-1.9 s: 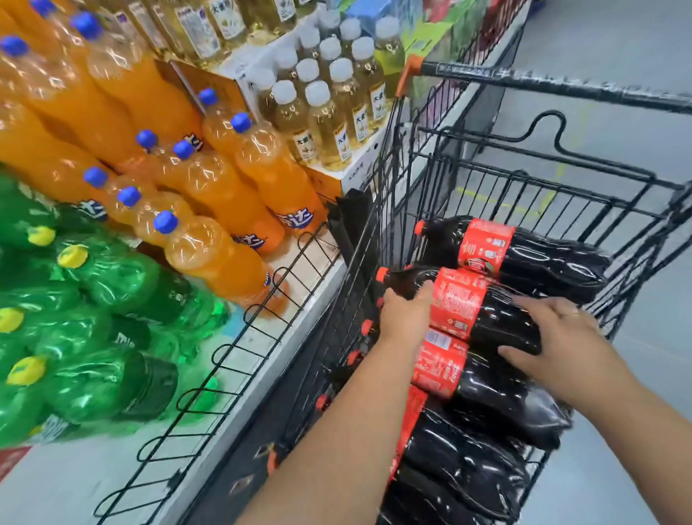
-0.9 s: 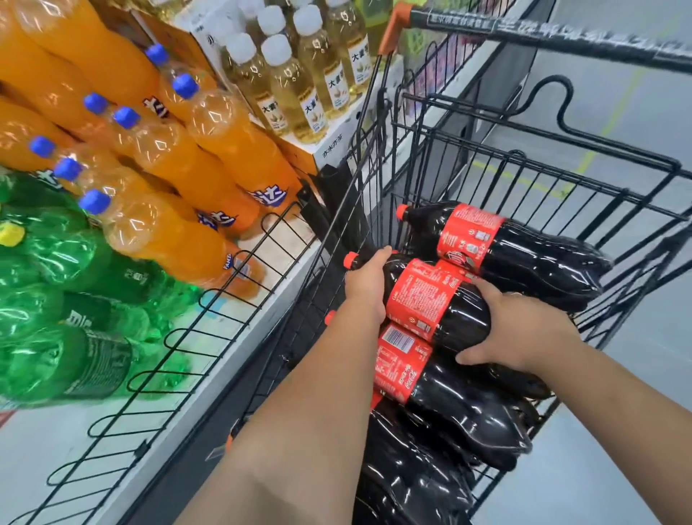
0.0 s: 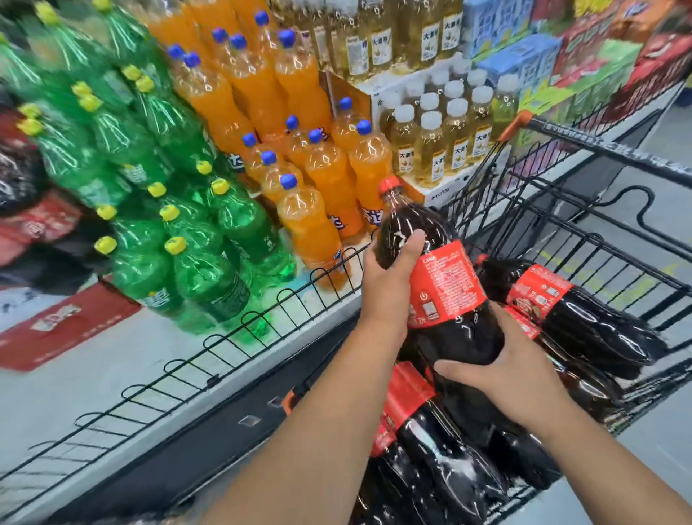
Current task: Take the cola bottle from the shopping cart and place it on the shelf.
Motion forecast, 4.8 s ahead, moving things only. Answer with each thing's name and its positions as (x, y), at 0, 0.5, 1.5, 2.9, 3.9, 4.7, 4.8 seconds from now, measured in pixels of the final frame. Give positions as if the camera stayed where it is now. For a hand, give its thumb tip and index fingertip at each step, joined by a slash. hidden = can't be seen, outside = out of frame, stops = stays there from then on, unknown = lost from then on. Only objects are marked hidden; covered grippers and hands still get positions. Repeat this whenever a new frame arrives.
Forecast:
large cola bottle with red cap: (449, 308) (292, 388) outside outside outside outside outside
left hand: (431, 236)/(400, 234) (218, 341)/(224, 317) outside outside outside outside outside
right hand: (436, 372)/(467, 316) (249, 504)/(290, 394) outside outside outside outside/(18, 292) outside/(18, 292)

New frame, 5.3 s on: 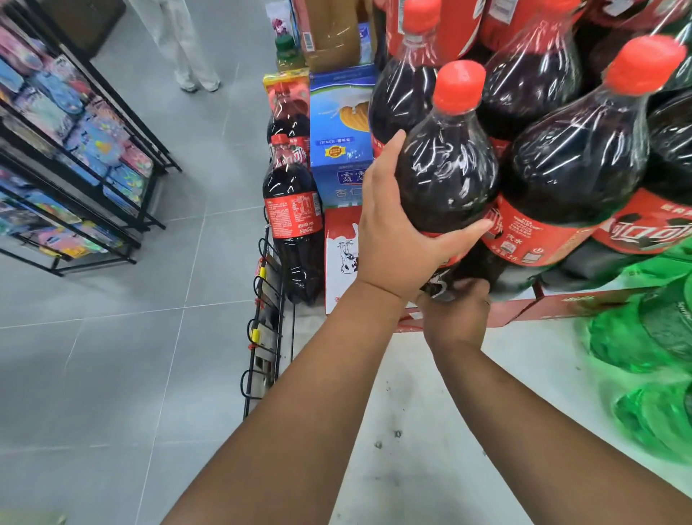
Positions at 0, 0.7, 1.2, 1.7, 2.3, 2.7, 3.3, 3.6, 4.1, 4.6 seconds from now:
large cola bottle with red cap: (446, 200) (436, 213) (431, 226) stops
left hand: (479, 222)/(396, 145) (441, 285)/(383, 209) (549, 411)/(520, 319) outside unknown
right hand: (408, 287)/(448, 290) (425, 324)/(447, 309) (586, 429)/(620, 361) outside unknown

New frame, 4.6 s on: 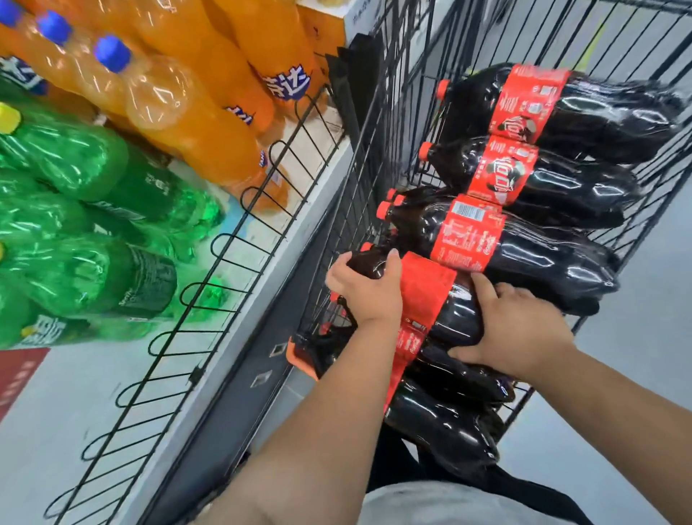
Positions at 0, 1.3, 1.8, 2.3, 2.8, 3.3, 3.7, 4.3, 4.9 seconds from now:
large cola bottle with black cap: (443, 303) (410, 328) (308, 407) outside outside outside outside outside outside
left hand: (395, 252)/(357, 255) (373, 262)/(317, 237) (248, 340)/(178, 331) (55, 507)/(24, 475) outside outside outside outside outside
right hand: (445, 350)/(474, 267) (417, 403)/(446, 291) (323, 499)/(346, 367) outside/(187, 498) outside outside outside outside outside

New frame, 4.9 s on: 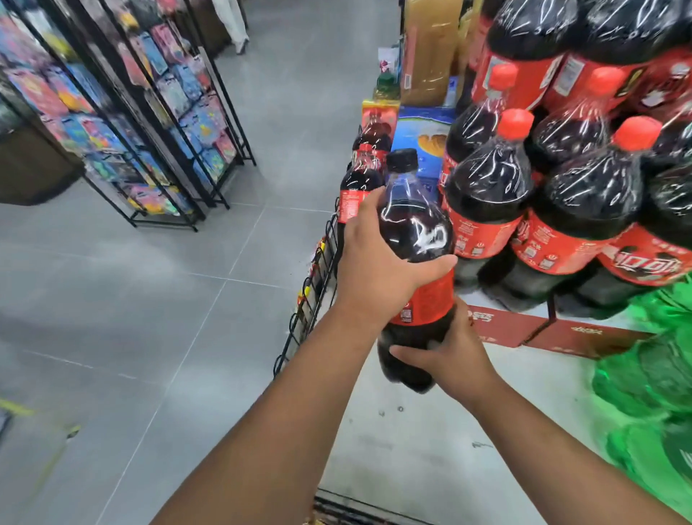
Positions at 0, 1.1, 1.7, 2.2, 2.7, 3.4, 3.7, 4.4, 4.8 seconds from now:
large cola bottle with black cap: (416, 276) (403, 200) (411, 180) (418, 167) (420, 159) (413, 159) (410, 168) stops
left hand: (459, 265)/(389, 190) (424, 209)/(384, 139) (427, 187)/(389, 125) (431, 172)/(396, 114) (432, 167)/(395, 109) (416, 177)/(389, 109) (416, 192)/(406, 139) (664, 370)/(660, 305) outside
right hand: (391, 354)/(431, 292) (369, 262)/(404, 256) (378, 238)/(401, 238) (380, 218)/(406, 224) (381, 213)/(418, 222) (362, 227)/(410, 224) (374, 254)/(409, 231) (577, 435)/(582, 369) outside

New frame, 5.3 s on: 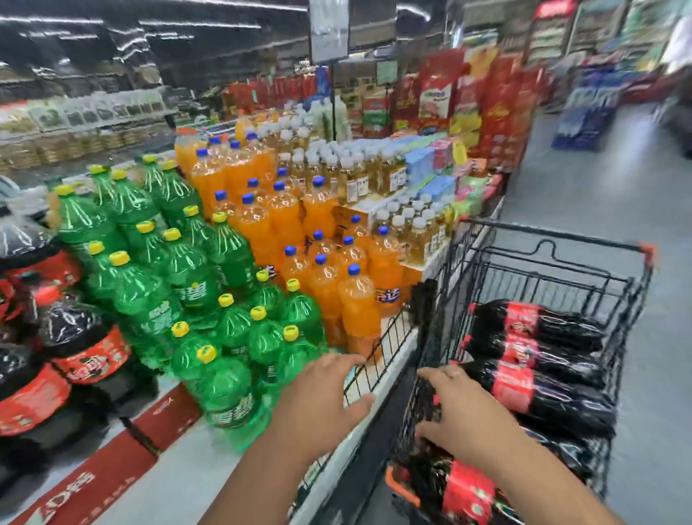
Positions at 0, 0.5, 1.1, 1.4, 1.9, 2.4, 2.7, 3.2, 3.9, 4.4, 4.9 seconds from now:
large cola bottle with black cap: (481, 498) (481, 498) (481, 498) (481, 498) (489, 495) (483, 494) (489, 492) (494, 457) (403, 446) outside outside
left hand: (378, 389)/(373, 351) (450, 369)/(448, 338) (467, 382)/(471, 358) (452, 415)/(452, 396) (440, 453)/(415, 446) (444, 439)/(409, 475) (445, 443)/(426, 459) (464, 407)/(429, 411) (393, 419)/(354, 395) (241, 498)/(205, 457) outside
right hand: (416, 421)/(420, 360) (490, 412)/(501, 363) (512, 440)/(534, 402) (517, 490)/(533, 449) outside/(515, 475) outside/(499, 467) outside/(502, 468) (501, 514)/(500, 446) (408, 515)/(415, 428) outside/(279, 501) outside

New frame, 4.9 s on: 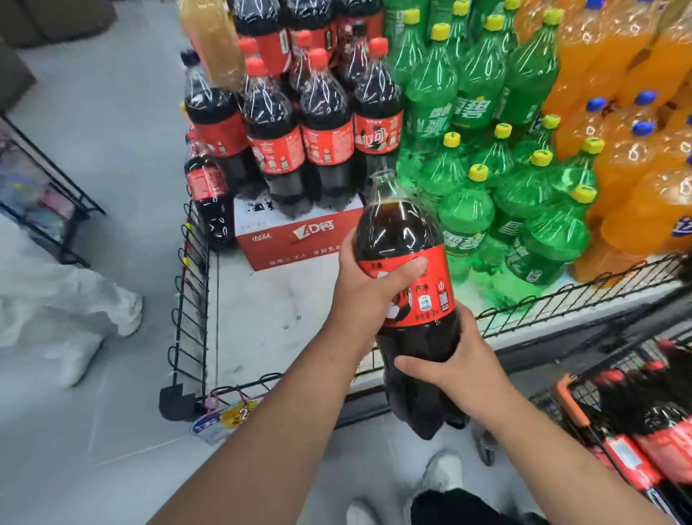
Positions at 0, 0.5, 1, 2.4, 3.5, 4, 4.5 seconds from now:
large cola bottle with black cap: (413, 305) (364, 240) (306, 220) (225, 157) (239, 156) (238, 154) (234, 165)
left hand: (427, 276)/(385, 235) (372, 214)/(322, 187) (312, 193)/(256, 169) (234, 147)/(179, 115) (245, 154)/(189, 127) (245, 160)/(189, 129) (241, 210)/(222, 185)
right hand: (397, 369)/(432, 300) (368, 293)/(378, 241) (317, 272)/(322, 223) (237, 213)/(262, 199) (233, 218)/(260, 217) (246, 214)/(260, 218) (272, 222)/(283, 206)

